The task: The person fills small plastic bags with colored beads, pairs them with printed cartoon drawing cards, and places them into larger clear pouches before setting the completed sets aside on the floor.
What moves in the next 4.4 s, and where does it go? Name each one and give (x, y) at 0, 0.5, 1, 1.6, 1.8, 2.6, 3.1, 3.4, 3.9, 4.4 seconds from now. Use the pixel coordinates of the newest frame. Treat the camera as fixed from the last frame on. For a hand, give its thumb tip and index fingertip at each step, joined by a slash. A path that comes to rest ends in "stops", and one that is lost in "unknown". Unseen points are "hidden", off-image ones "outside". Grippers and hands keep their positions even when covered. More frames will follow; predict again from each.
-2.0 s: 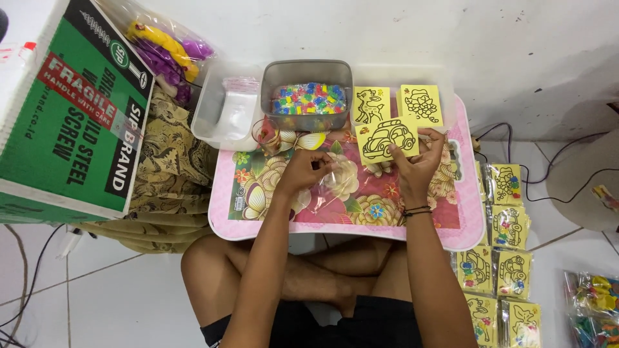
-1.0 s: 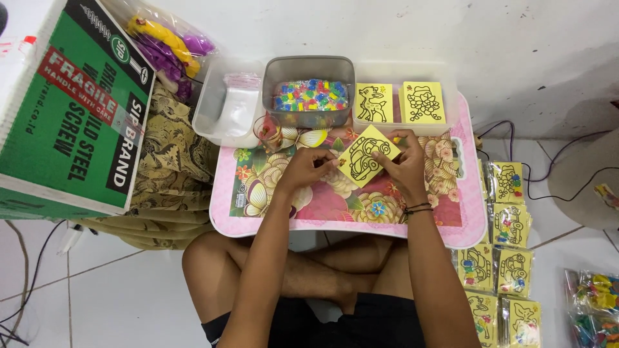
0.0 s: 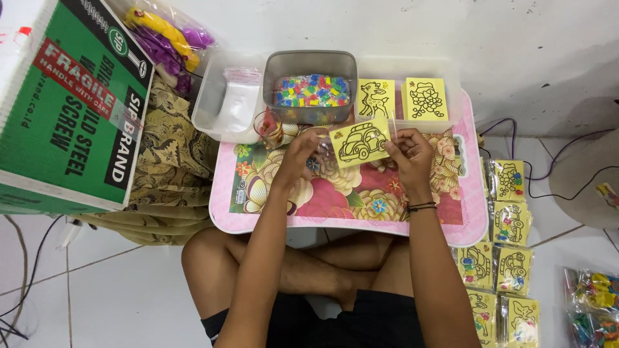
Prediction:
yellow car drawing card: (361, 142) (346, 146) (342, 148) (336, 146) (336, 147) (346, 140) (332, 147) (336, 146) (335, 149) (332, 152)
thin wooden stick: hidden hidden hidden hidden hidden hidden (290, 142) (406, 150) (379, 147) (387, 144)
left hand: (316, 138)/(327, 131) (331, 155)/(330, 148) (329, 155)/(330, 148) (324, 150)/(325, 144) (324, 152)/(323, 144) (312, 155)/(312, 143) (321, 153)/(322, 138) (322, 153)/(323, 143) stops
right hand: (386, 141)/(393, 137) (372, 152)/(375, 145) (372, 154)/(370, 146) (416, 138)/(415, 137) (339, 133)/(342, 125) (279, 140)/(276, 134) (302, 129)/(303, 129) (427, 138)/(429, 139) (394, 141)/(393, 139) (406, 138)/(403, 134)

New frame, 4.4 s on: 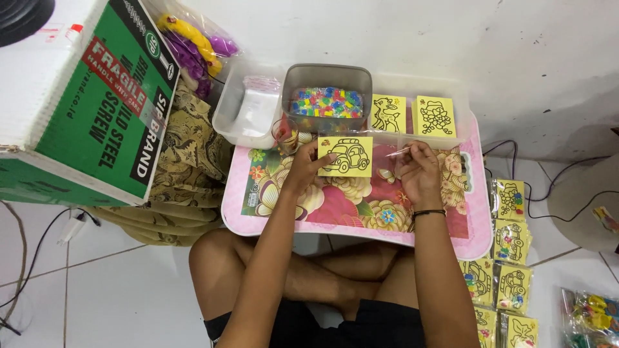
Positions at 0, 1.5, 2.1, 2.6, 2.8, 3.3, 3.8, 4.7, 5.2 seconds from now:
right hand: (415, 147)/(413, 144) (374, 157)/(379, 153) (388, 151)/(372, 151) (377, 150)/(386, 146) (369, 166)/(362, 155) (381, 155)/(376, 159) (382, 153)/(377, 155) (379, 152)/(378, 141) (394, 149)/(396, 140)

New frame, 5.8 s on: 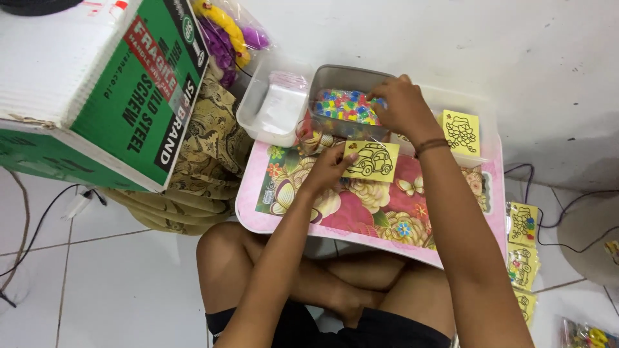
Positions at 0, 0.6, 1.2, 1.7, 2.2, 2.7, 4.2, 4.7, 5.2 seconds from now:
yellow car drawing card: (370, 160) (371, 159) (371, 159) (370, 160) (368, 164) (372, 172) (375, 186) stops
clear plastic pouch: (381, 162) (378, 160) (383, 161) (383, 162) (380, 168) (383, 174) (386, 190) stops
small packet of colored beads: hidden hidden (451, 117) (431, 164) (415, 168) (403, 172) (380, 181) (378, 178) (379, 176)
left hand: (352, 158)/(358, 153) (354, 156)/(360, 154) (355, 160)/(360, 157) (356, 158)/(360, 159) (354, 156)/(357, 161) (358, 163)/(358, 167) (370, 183)/(357, 183) (373, 179)/(353, 186) (368, 179)/(353, 187)
right hand: (377, 105)/(371, 101) (368, 117)/(366, 109) (458, 120)/(469, 122) (431, 161)/(445, 159) (425, 168)/(434, 164) (407, 172)/(424, 160) (391, 185)/(395, 189) (392, 184)/(393, 180) (388, 194)/(392, 184)

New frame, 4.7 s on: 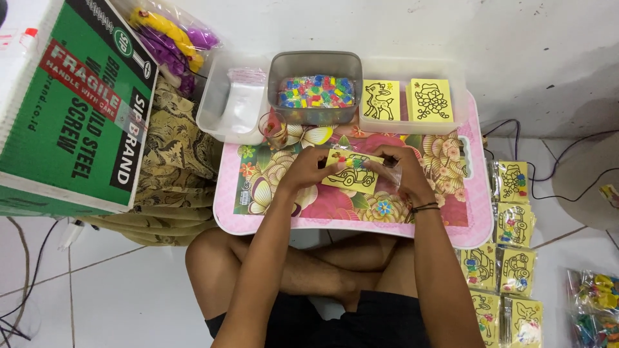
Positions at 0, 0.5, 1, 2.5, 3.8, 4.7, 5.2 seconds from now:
yellow car drawing card: (352, 170) (354, 171) (353, 168) (355, 162) (350, 150) (352, 147) (349, 144)
clear plastic pouch: (362, 172) (363, 172) (362, 170) (355, 153) (347, 142) (349, 139) (346, 136)
small packet of colored beads: (350, 162) (352, 160) (348, 156) (360, 171) (357, 157) (358, 153) (355, 151)
left hand: (345, 164)/(327, 174) (341, 164)/(328, 175) (340, 160)/(325, 170) (336, 149)/(329, 120) (333, 145)/(323, 118) (336, 148)/(323, 115) (335, 148)/(319, 114)
right hand: (365, 165)/(366, 161) (364, 177)/(367, 166) (366, 164)/(369, 161) (373, 168)/(371, 152) (373, 162)/(374, 143) (382, 158)/(379, 141) (377, 161)/(378, 139)

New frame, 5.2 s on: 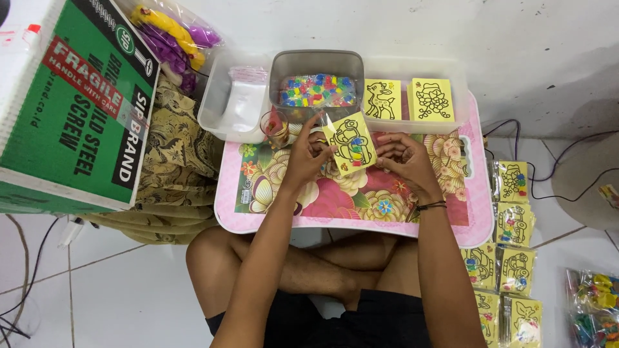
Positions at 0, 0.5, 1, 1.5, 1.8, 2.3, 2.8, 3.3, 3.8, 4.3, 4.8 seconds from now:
yellow car drawing card: (350, 143) (352, 147) (354, 165) (356, 169) (355, 168) (360, 173) stops
clear plastic pouch: (346, 135) (349, 138) (355, 158) (358, 163) (356, 165) (360, 172) stops
small packet of colored beads: (356, 150) (351, 157) (347, 174) (349, 178) (348, 177) (354, 181) stops
left hand: (335, 147)/(320, 113) (335, 149)/(323, 113) (337, 158)/(328, 114) (338, 151)/(344, 125) (342, 152)/(347, 135) (340, 152)/(341, 149) (340, 150)/(341, 137) (341, 151)/(344, 137) (344, 157)/(348, 146) (345, 157)/(346, 151) (344, 156)/(344, 153)
right hand: (377, 160)/(378, 138) (376, 165)/(378, 143) (388, 152)/(389, 129) (379, 156)/(379, 135) (380, 156)/(379, 143) (382, 152)/(379, 150) (384, 150)/(379, 153) (376, 159)/(375, 147) (377, 155)/(377, 142) (380, 153)/(379, 151) (381, 148)/(382, 150)

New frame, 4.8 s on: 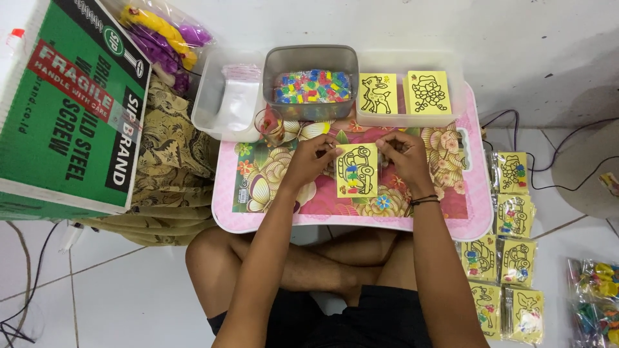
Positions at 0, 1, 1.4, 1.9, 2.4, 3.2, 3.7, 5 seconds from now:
yellow car drawing card: (357, 170) (358, 162) (359, 161) (366, 159) (369, 165) (421, 207) (505, 258) (501, 303)
clear plastic pouch: (357, 169) (358, 161) (359, 160) (365, 158) (369, 164) (421, 207) (506, 258) (501, 303)
small packet of colored beads: (352, 178) (355, 169) (356, 169) (362, 165) (365, 172) (414, 213) (495, 261) hidden
left hand: (339, 152)/(340, 148) (336, 149)/(338, 139) (335, 149)/(340, 132) (331, 158)/(339, 137) (329, 160)/(342, 145) (324, 150)/(332, 136) (322, 149)/(330, 137) (320, 153)/(326, 142)
right hand: (377, 142)/(378, 145) (376, 148)/(374, 142) (375, 150)/(373, 141) (381, 146)/(382, 137) (386, 156)/(385, 147) (442, 204)/(441, 194) (533, 258)/(532, 248) (503, 306)/(506, 284)

